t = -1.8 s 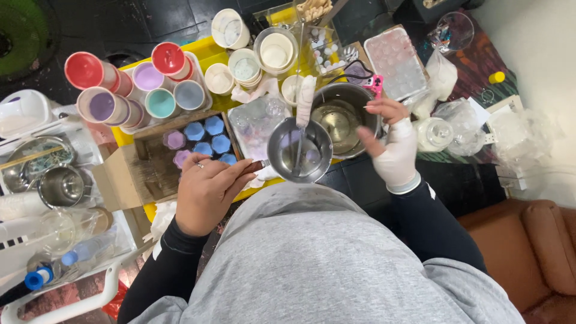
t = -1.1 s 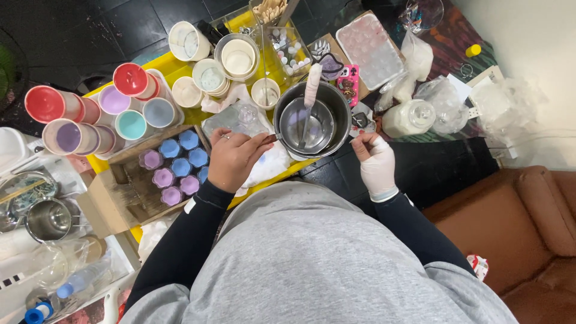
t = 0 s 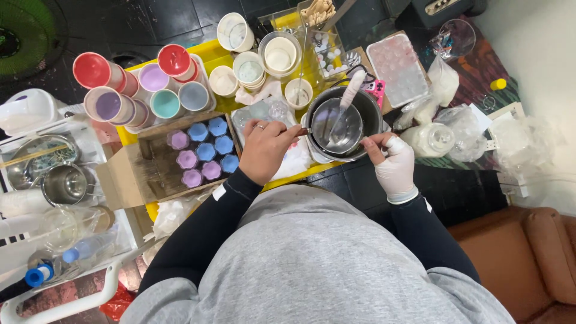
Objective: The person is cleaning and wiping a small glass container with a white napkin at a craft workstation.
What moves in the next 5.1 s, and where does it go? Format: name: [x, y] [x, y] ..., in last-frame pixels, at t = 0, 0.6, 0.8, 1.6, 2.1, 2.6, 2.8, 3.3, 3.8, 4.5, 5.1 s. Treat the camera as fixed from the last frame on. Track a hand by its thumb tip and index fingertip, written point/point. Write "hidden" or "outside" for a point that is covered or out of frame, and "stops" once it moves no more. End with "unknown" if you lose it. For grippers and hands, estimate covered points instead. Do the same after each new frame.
metal stirrer with pale pink handle: [343, 110] [343, 110] [343, 110] [338, 111] [350, 119] [363, 110] [373, 112] [380, 122] [374, 149] [368, 149] [368, 150]
right hand: [365, 141]/[364, 142] [373, 141]/[370, 145] [373, 141]/[371, 146] [350, 86]/[371, 50] [359, 108]/[359, 86] [385, 97]/[392, 82] [398, 98]/[406, 85] [400, 119]/[407, 113] [404, 139]/[402, 145] [390, 143]/[389, 148] [376, 159]/[395, 147]

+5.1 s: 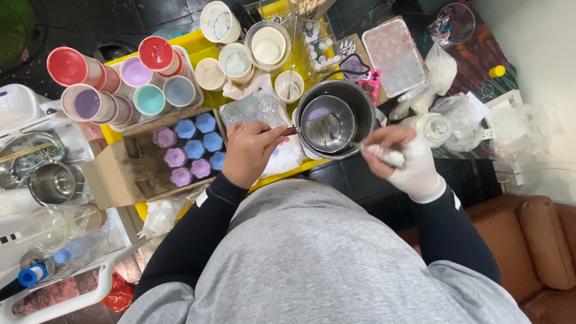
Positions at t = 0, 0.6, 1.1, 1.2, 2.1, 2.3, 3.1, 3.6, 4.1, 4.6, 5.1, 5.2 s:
metal stirrer with pale pink handle: [360, 146] [373, 123] [372, 128] [370, 122] [377, 127] [374, 135] [369, 116] [364, 111] [380, 103] [354, 110] [347, 109] [345, 111]
right hand: [369, 154]/[389, 141] [385, 133]/[394, 122] [384, 136]/[384, 123] [387, 127]/[382, 115] [413, 107]/[407, 118] [412, 115]/[407, 126] [389, 104]/[400, 99] [385, 100]/[394, 88] [404, 80]/[417, 73] [373, 85]/[380, 71] [361, 85]/[368, 72] [354, 89]/[362, 75]

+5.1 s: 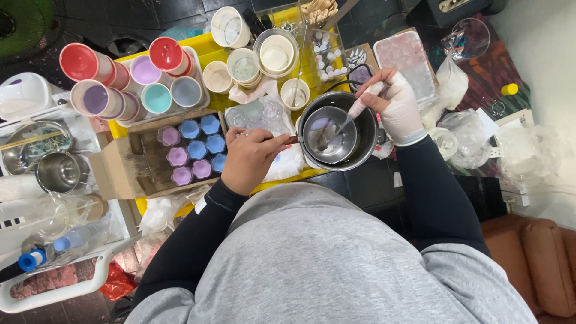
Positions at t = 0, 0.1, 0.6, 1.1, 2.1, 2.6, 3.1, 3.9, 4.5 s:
small steel saucepan with wooden handle: [329, 134] [329, 135] [329, 136] [326, 137] [295, 144] stops
metal stirrer with pale pink handle: [349, 118] [347, 119] [342, 121] [339, 122] [302, 129] stops
small clear faceted glass container: [254, 112] [254, 112] [254, 112] [254, 112] [254, 112] [254, 112] [270, 120] [165, 194] [133, 228]
white napkin: hidden hidden hidden hidden [242, 189] [242, 189] [242, 189] [242, 189] [212, 196]
left hand: [283, 148]/[289, 136] [282, 149]/[288, 137] [283, 148]/[288, 138] [285, 150]/[282, 129] [229, 189]/[228, 184] [206, 198]/[204, 197] [209, 201]/[206, 199] [167, 189]/[165, 167] [128, 226]/[128, 204]
right hand: [365, 95]/[373, 82] [357, 98]/[366, 84] [347, 111]/[353, 90] [352, 107]/[363, 64] [288, 156]/[289, 152] [252, 163]/[248, 154] [264, 131]/[259, 125] [244, 197]/[235, 188] [215, 196]/[207, 190]

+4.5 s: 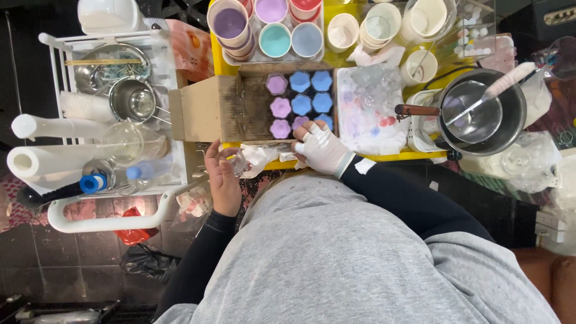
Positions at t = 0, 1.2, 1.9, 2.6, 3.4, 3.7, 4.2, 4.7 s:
small clear faceted glass container: [236, 163] [371, 136] [397, 128] [390, 138] [403, 137] [393, 136] [401, 137] [414, 153]
white napkin: [292, 157] [392, 141] [384, 127] [385, 137] [389, 140] [383, 135] [385, 131] [396, 144]
left hand: [222, 162]/[219, 141] [371, 159]/[362, 125] [398, 152]/[382, 123] [385, 160]/[378, 125] [391, 162]/[393, 121] [391, 161]/[379, 120] [381, 155]/[391, 126] [393, 178]/[403, 140]
right hand: [301, 156]/[296, 147] [395, 139]/[399, 119] [389, 145]/[391, 120] [392, 145]/[397, 136] [395, 152]/[403, 149] [390, 150]/[391, 133] [407, 124]/[394, 103] [415, 163]/[369, 144]

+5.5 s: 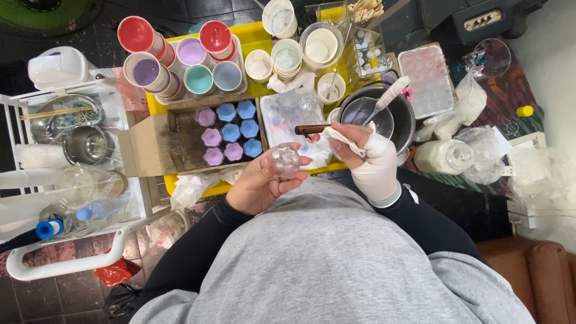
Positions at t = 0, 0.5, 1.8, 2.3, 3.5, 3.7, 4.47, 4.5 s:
small clear faceted glass container: [285, 161] [289, 162] [288, 164] [285, 163] [269, 109] hidden hidden hidden
small clear faceted glass container: [270, 105] [270, 105] [270, 105] [270, 105] hidden hidden [287, 92] [285, 92]
white napkin: [340, 141] [309, 161] [314, 165] [314, 162] [365, 176] [366, 177] [360, 177] [360, 177]
left hand: [267, 163]/[297, 144] [290, 180]/[298, 146] [297, 180]/[285, 151] [292, 177]/[282, 149] [276, 121]/[273, 102] [282, 119]/[278, 97] [285, 105]/[286, 83] [286, 106]/[284, 80]
right hand: [336, 142]/[335, 126] [320, 179]/[299, 171] [310, 171]/[303, 157] [314, 176]/[303, 166] [369, 169]/[360, 161] [370, 170]/[361, 161] [364, 169]/[354, 162] [364, 169]/[354, 161]

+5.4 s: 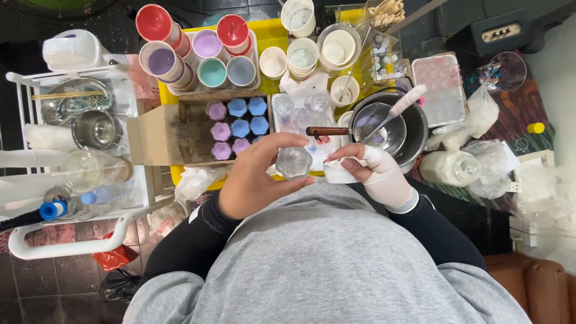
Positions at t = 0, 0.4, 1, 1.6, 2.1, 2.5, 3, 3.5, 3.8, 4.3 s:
small clear faceted glass container: [293, 162] [335, 147] [378, 115] [374, 109] [364, 115] [342, 121] [325, 156] [299, 166] [302, 166] [321, 171]
white napkin: [339, 170] [380, 185] [392, 163] [384, 160] [384, 175] [397, 181] [361, 160] [310, 164] [309, 161] [346, 153]
left hand: [310, 183]/[304, 142] [342, 163]/[345, 128] [378, 117]/[403, 101] [369, 123]/[384, 90] [372, 132]/[371, 95] [357, 136]/[351, 99] [335, 178]/[335, 139] [317, 180]/[304, 150] [319, 181]/[304, 153] [327, 189]/[326, 158]
right hand: [344, 162]/[335, 160] [381, 175]/[369, 172] [393, 154]/[390, 120] [380, 161]/[385, 123] [384, 176]/[386, 133] [399, 180]/[395, 148] [368, 155]/[360, 145] [312, 187]/[301, 173] [316, 176]/[304, 158] [357, 151]/[344, 133]

